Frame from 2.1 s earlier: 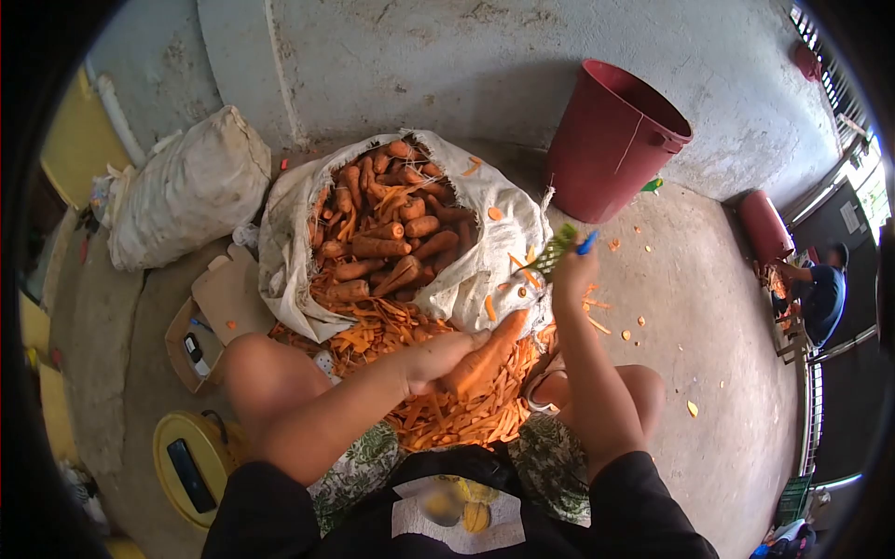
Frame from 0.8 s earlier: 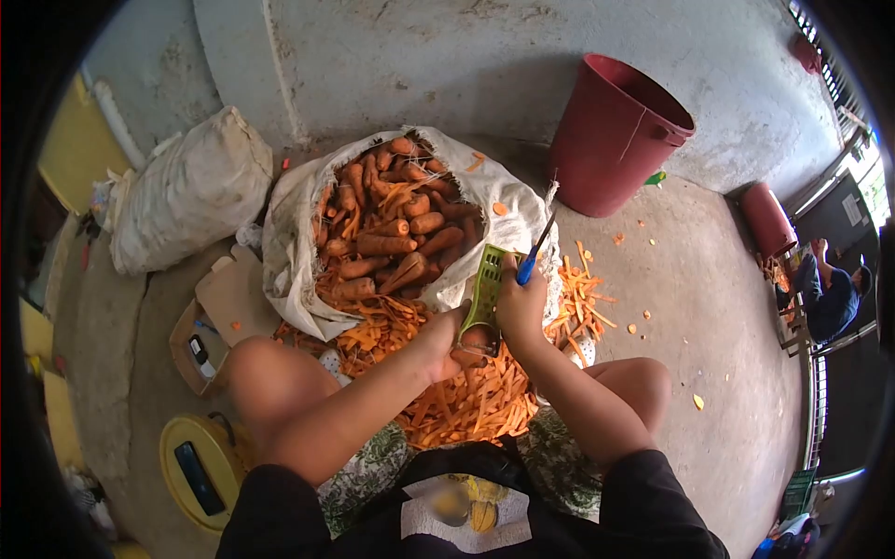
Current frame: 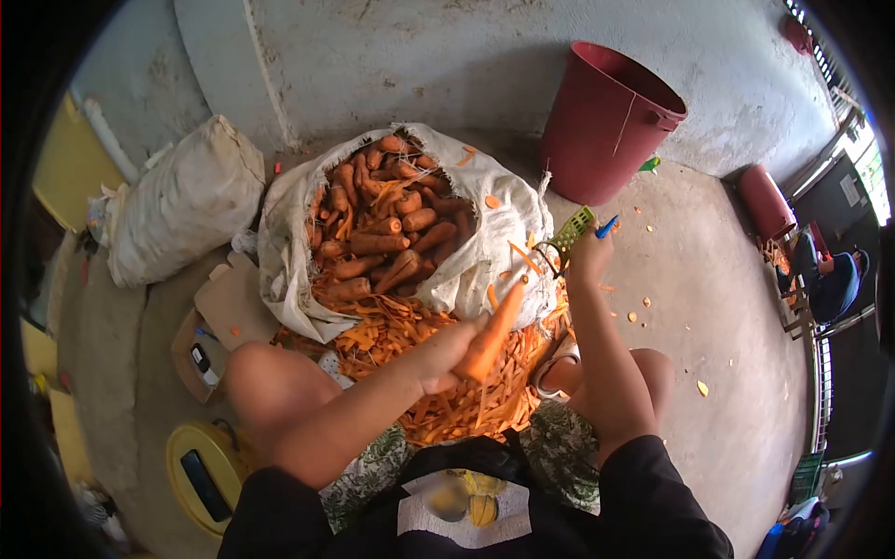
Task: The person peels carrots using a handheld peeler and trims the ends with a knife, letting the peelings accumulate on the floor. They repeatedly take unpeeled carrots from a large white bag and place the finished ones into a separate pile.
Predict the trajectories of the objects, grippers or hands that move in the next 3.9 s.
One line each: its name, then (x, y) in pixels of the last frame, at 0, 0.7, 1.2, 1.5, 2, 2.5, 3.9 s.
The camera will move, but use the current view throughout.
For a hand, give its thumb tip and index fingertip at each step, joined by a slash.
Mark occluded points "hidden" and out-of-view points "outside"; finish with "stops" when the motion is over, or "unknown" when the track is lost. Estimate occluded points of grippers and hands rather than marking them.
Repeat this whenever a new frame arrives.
green handheld peeler: (566, 236) (561, 235) (479, 290) (557, 239) (510, 302) (512, 322) (501, 316)
blue-handled knife: (607, 228) (597, 224) (520, 252) (597, 223) (515, 252) (491, 265) (485, 270)
slender carrot: (492, 333) (494, 338) (471, 335) (481, 324) (449, 304) stops
left hand: (481, 309)/(499, 329) (483, 312)/(500, 335) (470, 303)/(488, 318) (471, 303)/(490, 327) (464, 294)/(465, 302) (479, 319)/(465, 299) (471, 321)/(461, 302)
right hand: (586, 218)/(578, 231) (577, 215)/(570, 225) (504, 243)/(502, 260) (581, 218)/(574, 229) (503, 262)/(510, 265) (496, 286)/(502, 288) (495, 289)/(497, 282)

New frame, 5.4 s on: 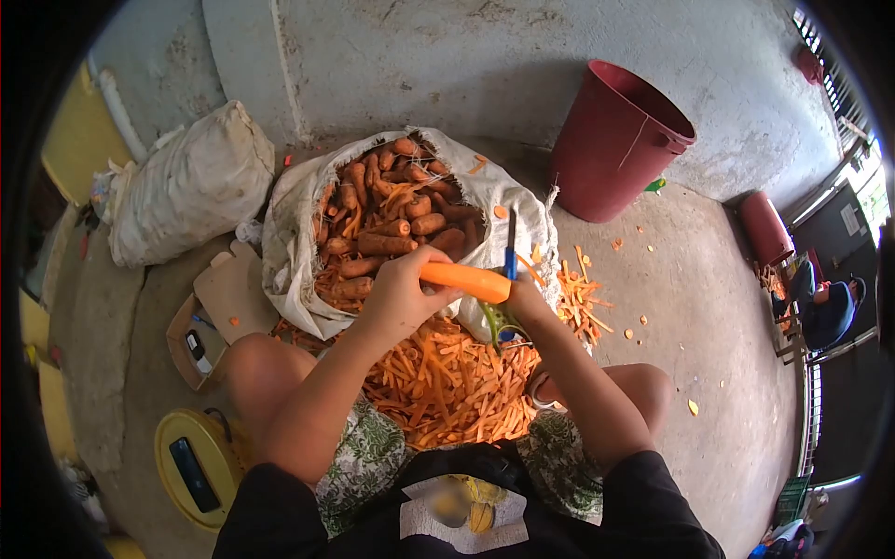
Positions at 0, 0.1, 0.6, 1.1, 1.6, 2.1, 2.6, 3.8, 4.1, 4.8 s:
green handheld peeler: (499, 320) (505, 312) (500, 331) (498, 328) (520, 304) (529, 324) (630, 211) (572, 275) (572, 277) (558, 278)
blue-handled knife: (510, 252) (521, 244) (485, 281) (487, 285) (540, 246) (522, 296) (658, 169) (568, 250) (567, 254) (560, 242)
slender carrot: (466, 281) (471, 286) (456, 276) (462, 278) (463, 296) (493, 327) (625, 80) hidden hidden hidden
large thick carrot: (386, 245) (386, 245) (386, 245) (386, 245) (386, 245) (386, 245) (386, 245) (380, 236) (381, 236) (416, 218)
left hand: (461, 291)/(450, 263) (455, 307)/(444, 285) (465, 302)/(461, 277) (471, 301)/(465, 281) (462, 315)/(458, 291) (439, 329)/(443, 300) (446, 324)/(444, 307) (400, 246)/(409, 235) (400, 239)/(399, 227) (384, 198)/(419, 194)
right hand: (487, 280)/(477, 283) (497, 269)/(486, 272) (498, 301)/(503, 296) (502, 298)/(503, 292) (512, 275)/(509, 284) (516, 310)/(510, 305) (639, 174)/(629, 169) (569, 256)/(573, 251) (573, 261)/(572, 255) (562, 256)/(562, 251)

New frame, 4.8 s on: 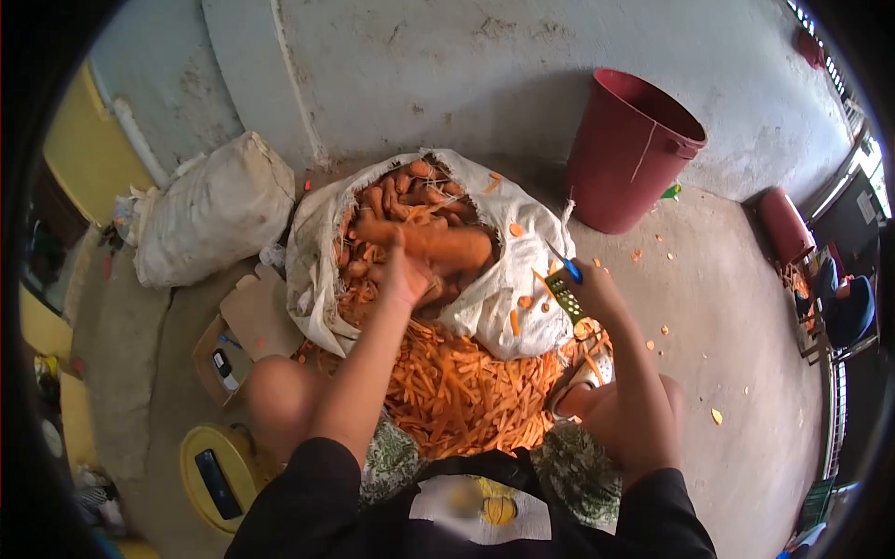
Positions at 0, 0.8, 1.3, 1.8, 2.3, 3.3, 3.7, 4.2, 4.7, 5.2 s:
green handheld peeler: (565, 298) (511, 297) (495, 315) (536, 280) (550, 271) (585, 270) (518, 299) (576, 275) (493, 333) (587, 274)
blue-handled knife: (565, 263) (555, 242) (533, 263) (567, 254) (599, 240) (620, 262) (569, 261) (608, 267) (544, 287) (624, 266)
large thick carrot: (427, 245) (469, 323) (479, 329) (496, 362) (482, 348) (510, 367) (486, 340) (501, 366) (478, 356) (495, 370)
left hand: (393, 228)/(427, 222) (459, 296)/(488, 298) (474, 305)/(500, 304) (488, 325)/(508, 345) (479, 322)/(499, 340) (504, 335)/(521, 354) (478, 311)/(503, 319) (496, 333)/(518, 357) (480, 316)/(501, 325) (494, 330)/(512, 356)
right hand: (567, 277)/(568, 271) (526, 258)/(520, 275) (507, 275)/(506, 292) (551, 257)/(551, 269) (573, 240)/(563, 258) (607, 253)/(599, 266) (539, 266)/(528, 281) (598, 263)/(592, 275) (514, 291)/(507, 304) (606, 257)/(599, 268)

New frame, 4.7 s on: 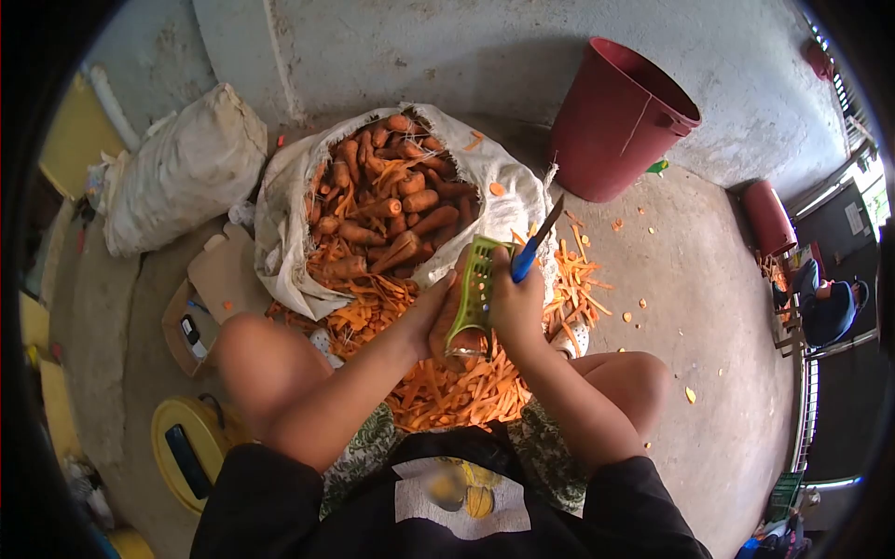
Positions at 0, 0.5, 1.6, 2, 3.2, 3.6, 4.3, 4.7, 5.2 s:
green handheld peeler: (475, 293) (575, 237) (486, 286) (578, 230) (477, 290) (474, 283) (576, 227) (466, 291) (558, 236)
blue-handled knife: (534, 245) (614, 232) (542, 248) (620, 221) (531, 249) (511, 235) (630, 219) (507, 252) (611, 218)
large thick carrot: (456, 319) (476, 336) (462, 312) (491, 347) (461, 326) (459, 327) (462, 311) (456, 341) (466, 322)
left hand: (460, 274)/(483, 285) (477, 290)/(495, 320) (465, 269)/(490, 284) (494, 308)/(510, 334) (466, 279)/(488, 294) (461, 274)/(484, 286) (454, 282)/(479, 306) (452, 281)/(480, 298) (475, 304)/(482, 316)
right hand: (501, 248)/(492, 262) (596, 221)/(587, 232) (517, 243)/(512, 258) (605, 217)/(600, 227) (507, 247)/(503, 263) (495, 245)/(498, 254) (598, 210)/(587, 218) (483, 249)/(484, 261) (589, 217)/(581, 232)

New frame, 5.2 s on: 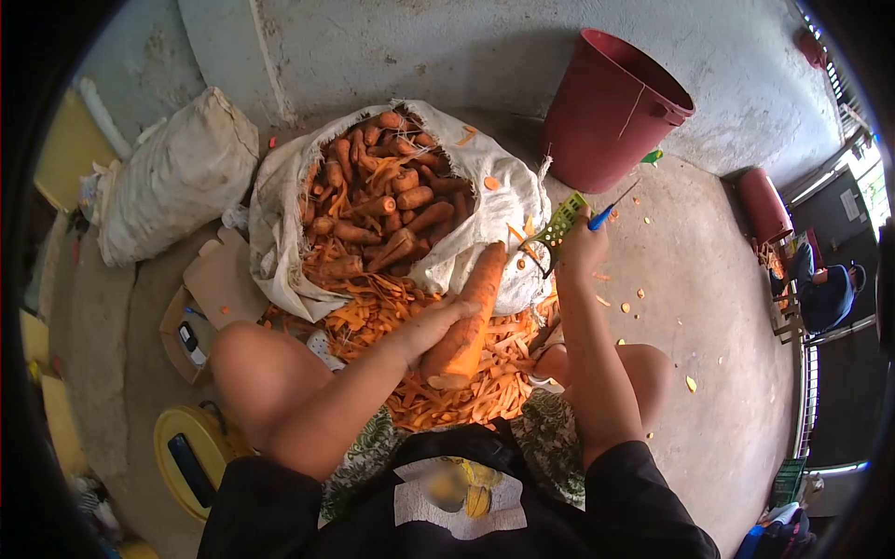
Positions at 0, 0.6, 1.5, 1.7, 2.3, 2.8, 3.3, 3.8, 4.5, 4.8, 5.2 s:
green handheld peeler: (555, 229) (535, 246) (577, 231) (541, 231) (525, 246) (482, 272) (516, 242) (484, 271) (586, 220) (550, 263) (529, 310)
blue-handled knife: (608, 210) (598, 214) (613, 224) (595, 206) (559, 229) (540, 221) (551, 226) (542, 225) (636, 209) (576, 223) (518, 261)
large thick carrot: (466, 319) (465, 304) (486, 339) (464, 313) (472, 337) (455, 309) (471, 337) (454, 298) (489, 337) (466, 296) (467, 285)
left hand: (474, 301)/(481, 313) (463, 284)/(478, 297) (482, 305)/(497, 331) (469, 285)/(487, 308) (477, 302)/(494, 325) (462, 281)/(481, 300) (473, 296)/(490, 320) (450, 273)/(475, 290) (505, 336)/(505, 324) (483, 330)/(471, 290) (469, 315)/(456, 287)
right hand: (586, 209)/(578, 224) (565, 211)/(555, 234) (598, 215)/(591, 224) (566, 208)/(556, 219) (549, 222)/(543, 235) (509, 225)/(499, 241) (541, 223)/(536, 235) (512, 229)/(503, 245) (613, 206)/(601, 219) (557, 227)/(555, 232) (520, 274)/(528, 269)

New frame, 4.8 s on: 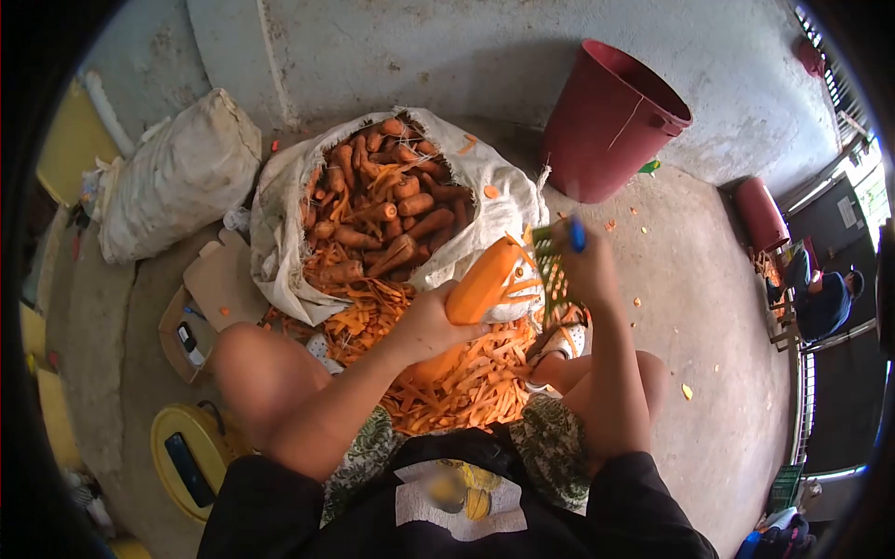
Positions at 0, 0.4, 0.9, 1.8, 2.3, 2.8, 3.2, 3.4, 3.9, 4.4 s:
green handheld peeler: (551, 268) (530, 314) (513, 317) (523, 313) (521, 322) (499, 315) (488, 324) (487, 323) (492, 314) (511, 324)
blue-handled knife: (576, 231) (520, 267) (528, 246) (540, 213) (516, 253) (504, 245) (468, 268) (469, 270) (479, 263) hidden
large thick carrot: (468, 300) (470, 289) (477, 297) (465, 273) (473, 288) (464, 287) (445, 259) (447, 260) (450, 259) (485, 282)
left hand: (485, 333)/(474, 295) (472, 319)/(460, 291) (488, 336)/(483, 303) (397, 286)/(417, 255) (468, 321)/(462, 292) (471, 321)/(456, 277) (437, 291)/(417, 248) (436, 292)/(418, 249) (439, 291)/(423, 248) (474, 308)/(465, 266)
right hand: (558, 234)/(556, 239) (522, 279)/(529, 274) (495, 283)/(497, 285) (511, 252)/(496, 243) (504, 271)/(505, 276) (492, 274)/(489, 269) (485, 291)/(494, 288) (483, 289)/(495, 290) (495, 285)/(499, 285) (497, 282)/(504, 280)

